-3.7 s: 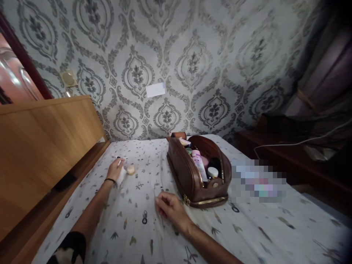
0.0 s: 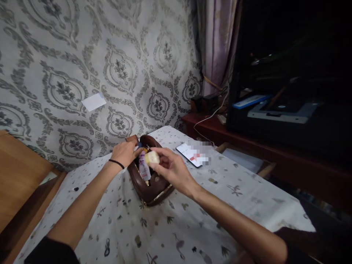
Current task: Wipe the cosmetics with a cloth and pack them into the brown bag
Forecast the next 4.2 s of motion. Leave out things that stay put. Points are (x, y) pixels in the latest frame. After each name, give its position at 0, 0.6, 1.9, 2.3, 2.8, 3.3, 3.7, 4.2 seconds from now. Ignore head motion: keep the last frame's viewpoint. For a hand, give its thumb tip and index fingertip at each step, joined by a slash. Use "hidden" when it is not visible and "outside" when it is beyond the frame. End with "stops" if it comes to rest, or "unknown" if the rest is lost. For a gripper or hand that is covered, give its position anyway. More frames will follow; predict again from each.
white cloth: hidden hidden (116, 161) (114, 162) (113, 164) (113, 164) (123, 163) (129, 173)
small cream-colored jar: (152, 158) (156, 154) (147, 161) (143, 167) (140, 168) (141, 173) stops
pink and white cosmetic tube: (144, 166) (144, 167) (132, 149) (131, 150) (130, 151) (131, 152) (141, 152) (147, 162)
left hand: (143, 147)/(137, 146) (146, 152)/(141, 150) (134, 141)/(129, 138) (132, 142)/(128, 139) (133, 142)/(128, 140) (133, 142)/(127, 140) (142, 142)/(137, 139) (147, 150)/(143, 148)
right hand: (149, 165)/(147, 151) (154, 158)/(153, 147) (149, 166)/(144, 160) (145, 172)/(143, 169) (144, 171)/(138, 171) (145, 179)/(140, 178) (153, 164)/(149, 170) (156, 165)/(153, 169)

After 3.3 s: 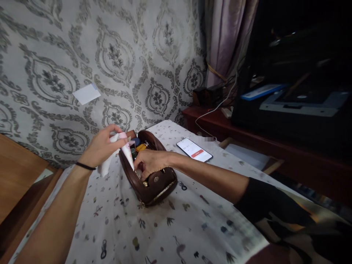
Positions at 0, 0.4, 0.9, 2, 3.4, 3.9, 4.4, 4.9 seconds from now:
white cloth: (106, 164) (118, 163) (126, 172) (79, 230) (86, 238) (82, 248) (92, 230) (101, 218)
pink and white cosmetic tube: (127, 150) (137, 150) (145, 160) stops
slim white tube with black cap: (68, 194) (68, 194) (68, 194) (74, 209) (82, 224) (85, 234) (72, 236) (79, 230)
left hand: (128, 139)/(122, 136) (138, 139)/(133, 136) (145, 147)/(141, 145) (89, 197)/(89, 201) (91, 196)/(94, 201) (88, 203)/(93, 218) (72, 201)/(87, 202) (96, 218)/(94, 200)
right hand: (142, 179)/(137, 177) (152, 163)/(147, 170) (155, 164)/(151, 169) (150, 171)/(149, 177) (98, 226)/(103, 216) (113, 223)/(109, 224) (98, 228)/(111, 239) (105, 224)/(110, 232)

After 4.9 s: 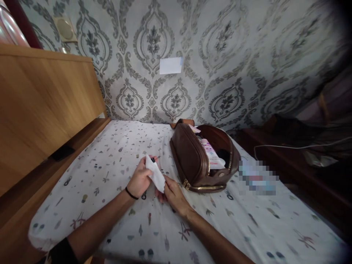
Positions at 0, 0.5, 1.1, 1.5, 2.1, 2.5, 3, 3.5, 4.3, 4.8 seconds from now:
white cloth: (156, 174) (156, 170) (146, 167) (157, 174) (158, 175) (155, 178) (155, 181) (149, 168) (159, 181) (144, 166)
slim white tube with black cap: (158, 174) (159, 174) (154, 177) (159, 174) (159, 173) (151, 166) (161, 178) (165, 171) (167, 179) (157, 170)
left hand: (154, 171)/(152, 158) (155, 163)/(156, 161) (149, 156)/(146, 162) (157, 163)/(159, 169) (157, 163)/(159, 167) (156, 166)/(154, 169) (156, 181)/(157, 181) (148, 168)/(151, 166) (158, 180)/(163, 179) (143, 165)/(150, 161)
right hand: (158, 180)/(157, 188) (157, 184)/(157, 185) (155, 183)/(155, 185) (158, 182)/(159, 183) (157, 186)/(159, 186) (159, 183)/(158, 184) (163, 178)/(160, 175) (168, 176)/(167, 176) (163, 177)/(166, 188) (164, 173)/(162, 185)

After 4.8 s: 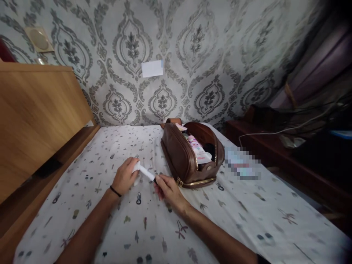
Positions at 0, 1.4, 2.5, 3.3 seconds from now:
white cloth: (136, 170) (140, 174) (150, 189) hidden
slim white tube with black cap: (146, 173) (144, 179) (146, 164) (149, 160)
left hand: (135, 169)/(141, 164) (136, 159)/(139, 160) (151, 171)/(154, 173) unknown
right hand: (154, 174)/(155, 187) (147, 188)/(154, 194) (154, 177)/(152, 182) (169, 176)/(163, 177)

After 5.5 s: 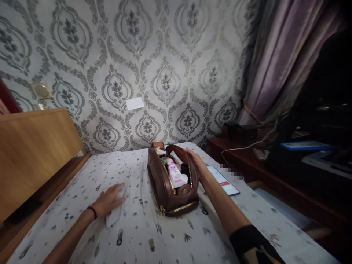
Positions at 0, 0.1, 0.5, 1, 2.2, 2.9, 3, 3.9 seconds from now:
right hand: (185, 148)/(177, 151) (183, 147)/(177, 149) (178, 147)/(174, 145) (177, 149)/(173, 145) (175, 152)/(172, 142) (178, 157)/(173, 149) (177, 158)/(172, 149) (181, 161)/(174, 155)

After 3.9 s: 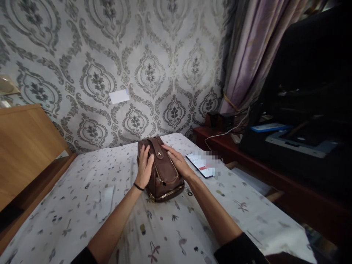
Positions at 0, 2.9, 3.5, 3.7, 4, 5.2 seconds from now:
left hand: (152, 154)/(150, 146) (142, 135)/(140, 134) (152, 131)/(151, 130) (153, 132)/(151, 132) (151, 130)/(149, 130) (153, 132)/(151, 135)
right hand: (166, 151)/(160, 146) (163, 173)/(165, 159) (161, 175)/(165, 162) stops

